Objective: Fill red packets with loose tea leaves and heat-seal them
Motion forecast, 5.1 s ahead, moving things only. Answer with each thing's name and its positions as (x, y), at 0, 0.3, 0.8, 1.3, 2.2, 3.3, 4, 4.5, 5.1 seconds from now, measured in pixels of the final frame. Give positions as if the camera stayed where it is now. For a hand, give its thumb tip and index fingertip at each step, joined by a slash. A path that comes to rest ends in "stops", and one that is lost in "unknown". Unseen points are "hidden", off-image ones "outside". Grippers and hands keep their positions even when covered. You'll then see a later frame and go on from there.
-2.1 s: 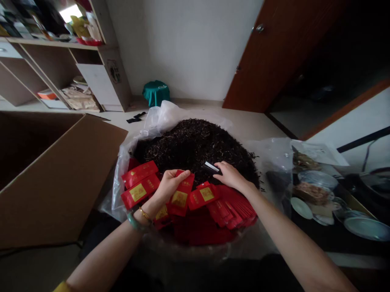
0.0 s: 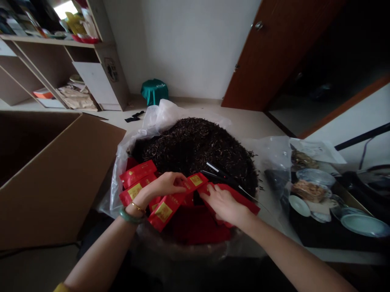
red packet with gold label: (196, 181) (195, 180) (191, 178) (189, 178) (189, 173) stops
red packet with gold label: hidden hidden (209, 188) (211, 192) (196, 187) (196, 192) stops
left hand: (186, 189)/(188, 184) (189, 189)/(188, 174) (186, 181)/(186, 172) (190, 179)/(193, 168) (193, 190)/(198, 182) (200, 183)/(201, 189) (197, 180)/(197, 187) (196, 184)/(196, 188) (187, 185)/(193, 180)
right hand: (219, 209)/(203, 195) (218, 207)/(202, 187) (219, 186)/(215, 180) (218, 185)/(216, 187) (215, 209)/(197, 194) (208, 178)/(204, 165) (199, 189)/(201, 194) (193, 192)/(197, 204) (191, 193)/(186, 196)

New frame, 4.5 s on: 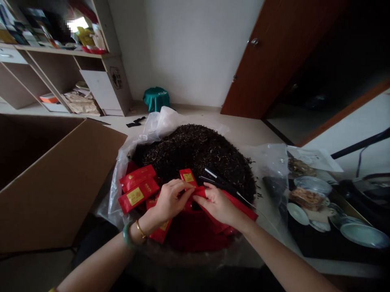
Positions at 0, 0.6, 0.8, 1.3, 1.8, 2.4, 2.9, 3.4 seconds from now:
red packet with gold label: (194, 196) (193, 196) (195, 192) (195, 189) (194, 184) (190, 187) stops
left hand: (194, 189)/(195, 193) (186, 189)/(191, 185) (199, 203)/(199, 181) (195, 197)/(196, 177) (192, 192)/(190, 176) (193, 193)/(194, 177) (192, 193)/(192, 175) (188, 189)/(191, 175)
right hand: (191, 197)/(195, 209) (190, 198)/(185, 201) (198, 188)/(189, 187) (204, 179)/(191, 185) (211, 172)/(190, 181) (206, 173)/(187, 182) (205, 173)/(187, 180) (203, 176)/(189, 179)

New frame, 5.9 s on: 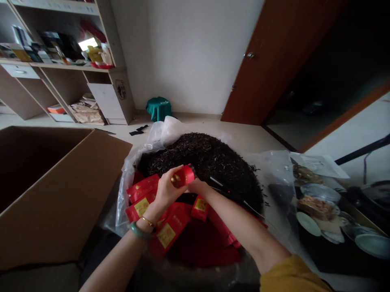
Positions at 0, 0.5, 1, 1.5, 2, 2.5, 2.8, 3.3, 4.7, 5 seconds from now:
left hand: (184, 184)/(182, 167) (182, 179)/(178, 165) (186, 181)/(180, 169) (190, 185)/(184, 172) stops

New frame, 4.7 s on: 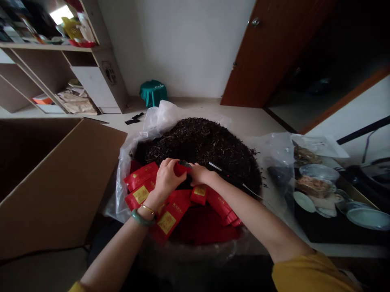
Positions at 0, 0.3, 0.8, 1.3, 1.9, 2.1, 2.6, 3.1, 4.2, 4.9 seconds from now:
left hand: (183, 171)/(181, 163) (183, 170)/(180, 161) (183, 168)/(178, 158) (182, 167)/(177, 156) (182, 168)/(178, 158) (183, 168)/(178, 157) (181, 167)/(176, 156) (183, 174)/(179, 158) (183, 163)/(179, 163) (178, 160)/(176, 162)
right hand: (192, 184)/(183, 173) (192, 175)/(187, 172) (189, 159)/(184, 156) (190, 155)/(185, 149) (194, 165)/(188, 160) (192, 156)/(184, 151) (189, 148)/(184, 147) (180, 179)/(183, 175) (184, 168)/(185, 169) (185, 165)/(187, 164)

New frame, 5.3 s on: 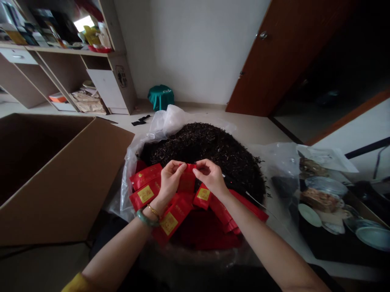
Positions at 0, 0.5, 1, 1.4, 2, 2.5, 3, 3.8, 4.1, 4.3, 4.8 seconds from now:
black handheld heat sealer: (231, 183) (231, 183) (231, 183) (231, 183) (226, 178) (224, 176) (212, 181) (208, 180) (211, 173) (211, 177) (209, 178)
red packet with gold label: (187, 178) (194, 180) (193, 183) (196, 196) (197, 193) (194, 188) (197, 196) (197, 197) (196, 191) (196, 192) (195, 195)
left hand: (187, 164)/(183, 167) (194, 172)/(192, 171) (192, 170)/(195, 171) (201, 179)/(200, 178) (207, 186)/(205, 185) (204, 182)/(202, 180) (209, 192)/(206, 189) (209, 194)/(206, 190) (208, 192)/(205, 188) (207, 192)/(205, 188) (206, 183)/(202, 185)
right hand: (192, 170)/(194, 168) (197, 171)/(198, 173) (198, 171)/(199, 172) (199, 181)/(199, 180) (209, 171)/(205, 169) (224, 181)/(223, 174) (213, 190)/(206, 177) (211, 186)/(205, 181) (214, 181)/(207, 174) (213, 184)/(208, 175) (212, 184)/(205, 178)

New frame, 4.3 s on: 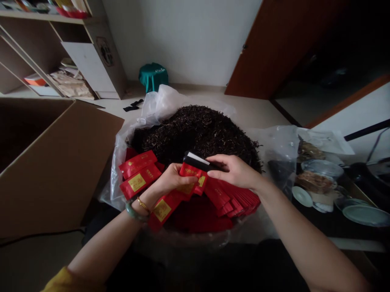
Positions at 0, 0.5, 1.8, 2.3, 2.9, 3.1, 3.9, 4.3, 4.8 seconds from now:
black handheld heat sealer: (204, 163) (202, 165) (212, 151) (211, 161) (218, 163) (218, 164) (222, 160) (212, 156) (219, 163)
red packet with gold label: (188, 180) (187, 183) (178, 185) (163, 192) (152, 189) stops
red packet with gold label: hidden hidden hidden hidden hidden hidden (222, 180) (206, 177) (193, 166)
left hand: (200, 179)/(198, 175) (198, 170)/(195, 172) (187, 161)/(186, 169) (182, 176)/(176, 182) (181, 176)/(180, 175) (184, 172)/(184, 170) (190, 173)/(191, 170) (195, 175)/(200, 172) (194, 167)/(192, 173)
right hand: (207, 171)/(201, 161) (205, 170)/(198, 165) (206, 164)/(208, 152) (211, 168)/(211, 163) (221, 173)/(218, 168) (222, 176)/(219, 170) (228, 176)/(224, 168) (209, 170)/(211, 164) (216, 157)/(212, 145)

